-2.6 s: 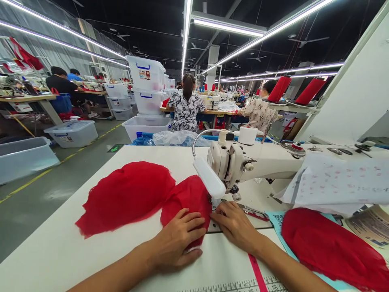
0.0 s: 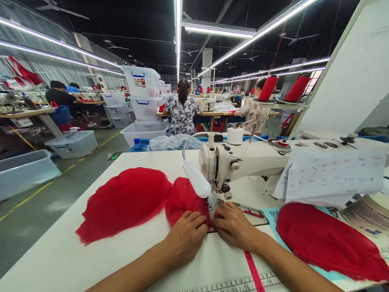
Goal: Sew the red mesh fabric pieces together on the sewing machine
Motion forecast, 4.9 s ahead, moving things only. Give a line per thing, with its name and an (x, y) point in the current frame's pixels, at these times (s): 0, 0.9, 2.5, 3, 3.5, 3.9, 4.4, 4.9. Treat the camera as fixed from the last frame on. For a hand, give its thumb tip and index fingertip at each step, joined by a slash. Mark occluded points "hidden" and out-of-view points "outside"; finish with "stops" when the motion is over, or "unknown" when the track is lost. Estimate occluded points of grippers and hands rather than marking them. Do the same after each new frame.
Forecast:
red mesh fabric piece: (186, 204) (182, 199) hidden hidden hidden outside outside (366, 237)
left hand: (203, 231)/(208, 232) (202, 217)/(208, 208) (244, 255)/(235, 237) outside/(319, 254) outside/(354, 285) (340, 277)/(325, 250) (366, 281)/(349, 267) (305, 208)/(298, 201)
right hand: (217, 223)/(212, 228) (215, 213)/(209, 211) outside/(227, 254) unknown

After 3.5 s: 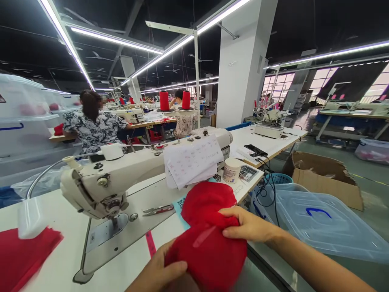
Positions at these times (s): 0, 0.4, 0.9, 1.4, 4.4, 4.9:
red mesh fabric piece: (208, 253) (195, 244) (199, 223) (209, 200) hidden (214, 206)
red mesh fabric piece: (23, 258) (23, 258) (23, 258) (23, 258) hidden outside
left hand: (190, 257)/(198, 235) (179, 238)/(187, 222) (182, 233)/(192, 225) (194, 193)/(192, 190) unknown
right hand: (223, 237)/(213, 234) (217, 240)/(208, 241) (228, 195)/(214, 200) (230, 181)/(225, 176) unknown

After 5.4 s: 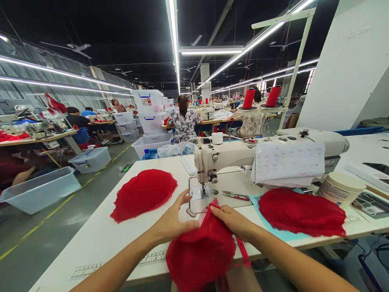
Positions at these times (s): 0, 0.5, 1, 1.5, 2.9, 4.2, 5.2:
red mesh fabric piece: (202, 250) (199, 234) (207, 239) (192, 240) (186, 210) (187, 201) (183, 204)
left hand: (198, 223)/(191, 193) (200, 195)/(200, 198) (199, 220)/(192, 186) (200, 217)/(199, 224) (205, 215)/(203, 188) (200, 225)/(204, 206) (179, 196)/(178, 194)
right hand: (205, 207)/(214, 226) (209, 220)/(202, 215) (206, 209)/(208, 215) (213, 220)/(214, 221) (211, 208)/(208, 214) (215, 199)/(211, 203) (193, 212)/(188, 208)

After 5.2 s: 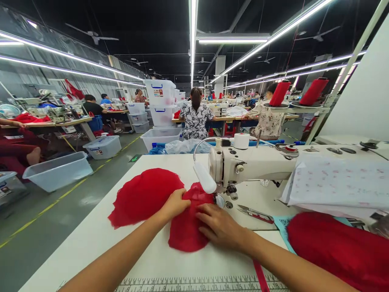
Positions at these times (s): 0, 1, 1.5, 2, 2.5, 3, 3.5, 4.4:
red mesh fabric piece: (191, 219) (193, 219) (194, 217) (193, 214) (193, 207) (194, 204) (195, 208) (196, 204)
left hand: (186, 203)/(186, 201) (184, 205)/(182, 199) (200, 216)/(210, 213) (204, 242)/(216, 230) (211, 230)/(215, 215) (212, 220)/(211, 206) (178, 240)/(183, 235) (208, 251)/(221, 233)
right hand: (202, 227)/(196, 221) (223, 225)/(216, 228) (223, 226)/(215, 228) (224, 223)/(217, 227) (223, 211)/(214, 211) (226, 214)/(219, 213) (224, 219)/(217, 220) (222, 217)/(214, 217)

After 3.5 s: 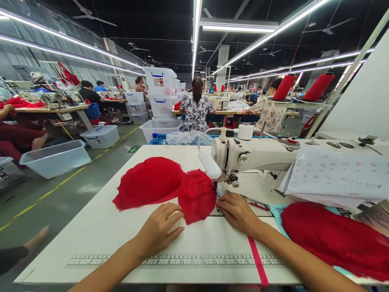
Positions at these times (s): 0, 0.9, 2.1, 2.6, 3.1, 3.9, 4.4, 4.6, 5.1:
red mesh fabric piece: (196, 195) (197, 192) (198, 190) (198, 188) (197, 189) (201, 186) (200, 195) stops
left hand: (180, 223)/(185, 219) (207, 233)/(219, 218) (223, 216)/(217, 199) (212, 204)/(210, 194) (190, 205)/(197, 200) (200, 190)/(206, 185) (196, 211)/(204, 219) (195, 214)/(200, 218) (201, 212)/(203, 217)
right hand: (223, 206)/(216, 207) (221, 205)/(213, 204) (223, 199)/(216, 197) (225, 198)/(219, 199) (215, 205)/(210, 204) (215, 200)/(212, 199) (228, 206)/(226, 212) (223, 207)/(217, 208) (223, 205)/(215, 207)

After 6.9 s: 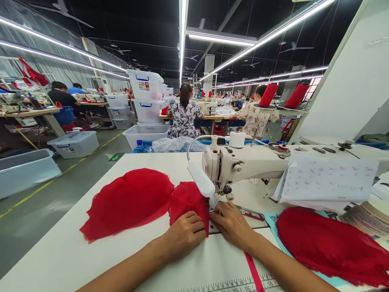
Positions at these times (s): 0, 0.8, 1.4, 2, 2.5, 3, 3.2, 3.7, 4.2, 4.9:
red mesh fabric piece: (189, 208) (188, 201) (188, 201) (183, 195) (183, 195) (187, 196) (187, 207) (189, 212) (193, 212) (191, 206)
left hand: (204, 230)/(201, 239) (204, 215)/(207, 219) (199, 222)/(209, 218) (200, 214)/(207, 207) (200, 212)/(207, 206) (195, 215)/(199, 199) (193, 231)/(191, 208) (207, 241)/(203, 219) (215, 240)/(210, 224) (209, 229)/(208, 213)
right hand: (216, 216)/(210, 220) (218, 215)/(211, 217) (217, 216)/(212, 220) (217, 215)/(212, 218) (218, 215)/(212, 217) (217, 215)/(212, 218) (218, 214)/(213, 219) (212, 228)/(203, 225) (219, 229)/(216, 233) (217, 220)/(213, 223)

